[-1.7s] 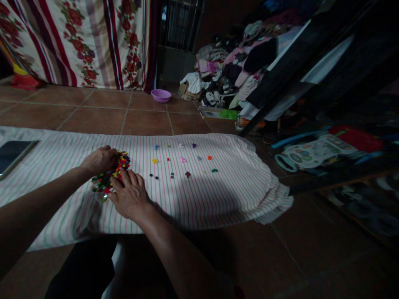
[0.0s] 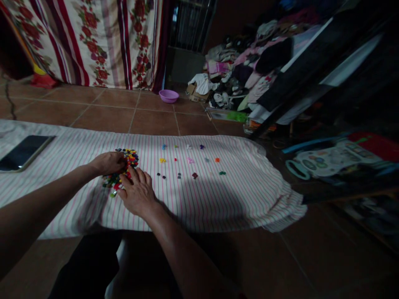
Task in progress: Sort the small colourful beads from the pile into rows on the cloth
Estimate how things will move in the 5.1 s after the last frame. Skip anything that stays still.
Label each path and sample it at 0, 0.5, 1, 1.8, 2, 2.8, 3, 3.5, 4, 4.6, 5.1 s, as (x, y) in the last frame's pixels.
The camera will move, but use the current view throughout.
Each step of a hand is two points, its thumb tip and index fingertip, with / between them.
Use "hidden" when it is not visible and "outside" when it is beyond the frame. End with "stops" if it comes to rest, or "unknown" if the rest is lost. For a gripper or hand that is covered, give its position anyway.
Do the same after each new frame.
left hand: (123, 162)/(122, 163) (129, 164)/(129, 163) (132, 156)/(131, 158) (172, 169)/(174, 171) (172, 171)/(173, 172) (162, 170)/(166, 171) (146, 167)/(150, 168) (121, 161)/(125, 161) (123, 159)/(124, 160) (131, 155)/(127, 155) (158, 165)/(160, 166)

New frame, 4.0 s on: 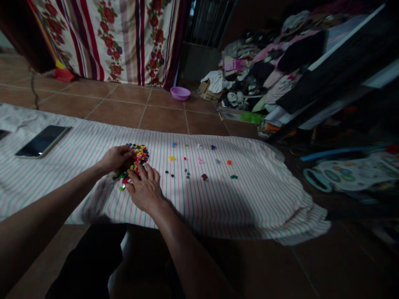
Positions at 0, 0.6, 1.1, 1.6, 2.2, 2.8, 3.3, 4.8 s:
grey bead: hidden hidden (169, 161) (186, 166) (189, 172) stops
left hand: (133, 154)/(134, 155) (142, 151)/(138, 151) (167, 163)/(169, 165) (181, 168)/(186, 170) (183, 172)/(190, 173) (182, 171)/(185, 174) (147, 154)/(149, 155) (150, 157)/(151, 156)
right hand: (126, 183)/(129, 170) (126, 183)/(129, 170) (129, 184)/(130, 171) (131, 188)/(127, 173) (127, 187)/(128, 172) (129, 187)/(129, 172) (127, 184)/(130, 175) (126, 184)/(132, 180)

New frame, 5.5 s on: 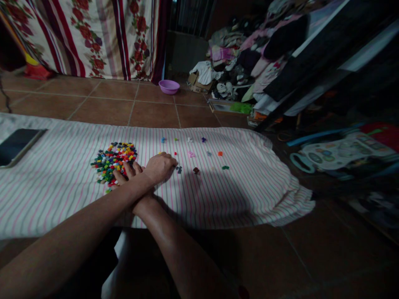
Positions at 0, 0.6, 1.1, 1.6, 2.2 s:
left hand: (171, 166)/(175, 167) (164, 168)/(161, 166) (165, 172)/(163, 171) (163, 166)/(160, 163) (133, 146)/(135, 148)

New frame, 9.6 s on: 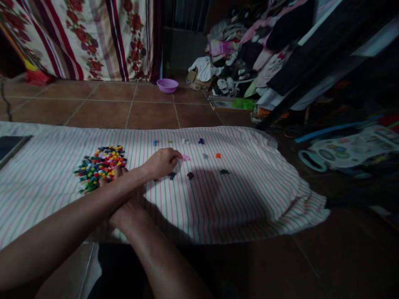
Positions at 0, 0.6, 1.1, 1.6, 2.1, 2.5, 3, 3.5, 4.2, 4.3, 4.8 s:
cream bead: hidden hidden hidden hidden (103, 199) (98, 198) (177, 160) (207, 172) stops
left hand: (174, 158)/(181, 159) (94, 174)/(102, 172) (81, 181)/(88, 176) (79, 182)/(86, 176) (76, 182)/(82, 182) stops

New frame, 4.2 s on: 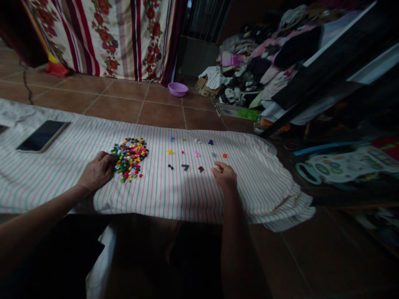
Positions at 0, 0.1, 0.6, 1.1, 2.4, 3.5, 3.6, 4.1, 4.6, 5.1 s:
red bead: (141, 175) (141, 175) (141, 175) (141, 174) (183, 150) stops
right hand: (214, 169)/(214, 164) (216, 167)/(215, 163) (172, 154)/(169, 152) (140, 179)/(141, 176) (185, 152)/(180, 149) (183, 153)/(178, 150) (183, 152)/(178, 148) (141, 177)/(138, 178) (135, 177)/(135, 173) (138, 178)/(137, 177)

